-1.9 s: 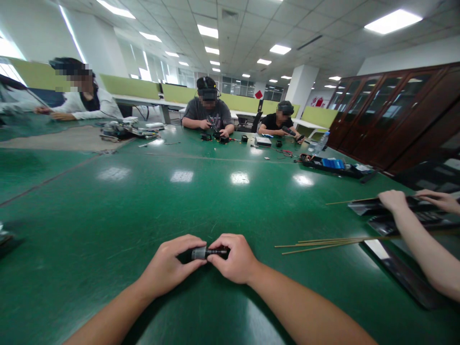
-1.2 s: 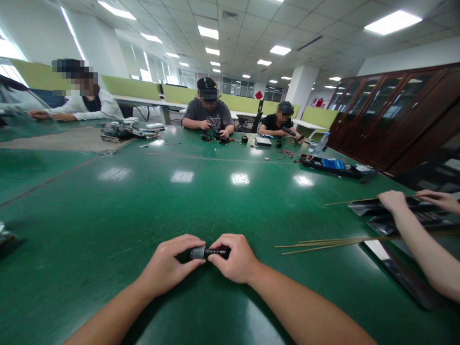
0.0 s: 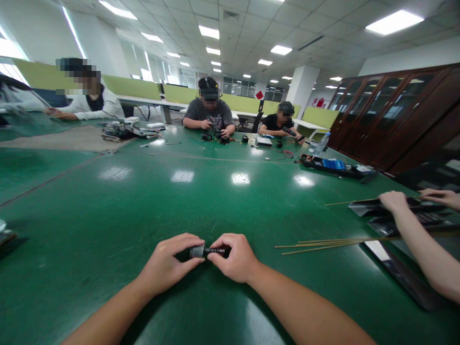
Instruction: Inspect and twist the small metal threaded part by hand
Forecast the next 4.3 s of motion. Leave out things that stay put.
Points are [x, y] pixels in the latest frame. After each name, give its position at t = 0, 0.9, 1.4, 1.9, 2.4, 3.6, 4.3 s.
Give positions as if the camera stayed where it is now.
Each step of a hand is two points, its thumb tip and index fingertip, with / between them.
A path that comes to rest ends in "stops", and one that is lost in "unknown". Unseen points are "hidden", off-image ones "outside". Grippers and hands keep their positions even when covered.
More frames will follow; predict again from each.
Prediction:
left hand: [200, 257]/[204, 245] [199, 258]/[203, 244] [197, 256]/[201, 243] [197, 256]/[201, 243] [196, 256]/[200, 242] [195, 254]/[199, 239] [195, 253]/[197, 237]
right hand: [211, 256]/[211, 252] [211, 255]/[212, 252] [212, 254]/[212, 251] [213, 253]/[213, 251] [211, 252]/[214, 250] [215, 250]/[217, 249] [217, 247]/[218, 246]

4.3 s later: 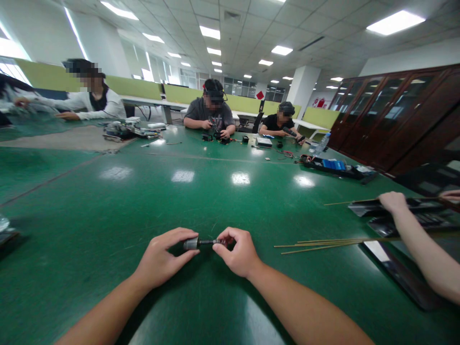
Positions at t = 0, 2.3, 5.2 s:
right hand: [217, 246]/[218, 245] [229, 228]/[229, 238] [213, 254]/[208, 247]

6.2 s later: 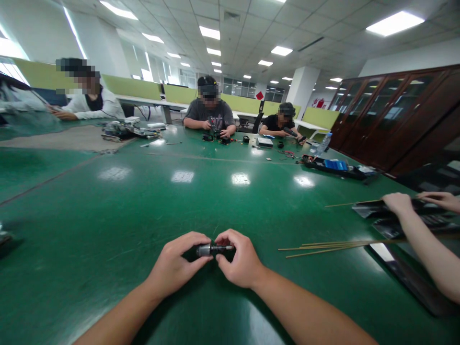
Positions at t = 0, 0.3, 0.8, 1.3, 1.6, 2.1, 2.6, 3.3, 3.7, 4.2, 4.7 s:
right hand: [222, 257]/[217, 245] [218, 256]/[215, 249] [215, 259]/[215, 254] [215, 258]/[215, 254] [215, 258]/[215, 254] [216, 258]/[216, 255] [215, 257]/[216, 254] [217, 255]/[217, 254] [217, 253]/[218, 253] [218, 251]/[219, 252] [219, 250]/[220, 250]

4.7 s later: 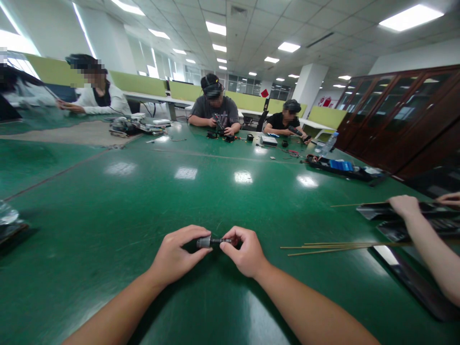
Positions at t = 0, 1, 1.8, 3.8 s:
small black and silver threaded metal part: [213, 241] [211, 237] [211, 236] outside
left hand: [208, 248]/[210, 236] [206, 243]/[208, 231] [205, 242]/[206, 230] [174, 271]/[176, 240]
right hand: [223, 244]/[224, 244] [224, 241]/[226, 241] [226, 240]/[227, 240] [221, 250]/[215, 253]

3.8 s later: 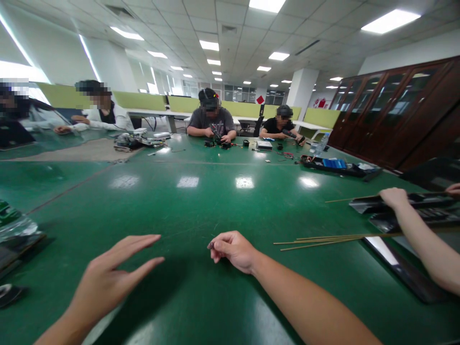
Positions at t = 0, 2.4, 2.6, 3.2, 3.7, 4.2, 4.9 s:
small black and silver threaded metal part: [9, 295] hidden [122, 221] [205, 240] [207, 241] [207, 244] [206, 246]
right hand: [213, 243]/[210, 247] [212, 249]/[205, 240] [215, 243]/[213, 232] [218, 251]/[213, 231] [212, 249]/[210, 241] [211, 251]/[214, 248] [211, 251]/[213, 249]

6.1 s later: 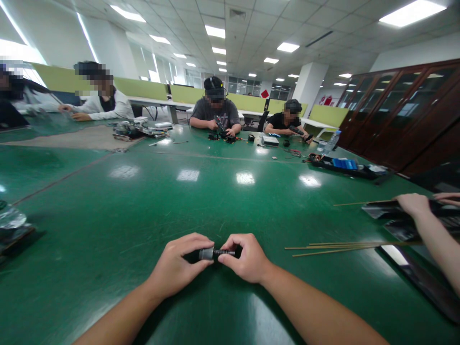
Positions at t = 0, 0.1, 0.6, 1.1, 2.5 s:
left hand: [210, 259]/[215, 247] [210, 259]/[215, 247] [210, 258]/[214, 246] [208, 256]/[213, 243] [206, 252]/[210, 238]
right hand: [221, 257]/[223, 255] [221, 258]/[223, 256] [222, 256]/[223, 255] [223, 253]/[225, 253] [227, 246]/[229, 246]

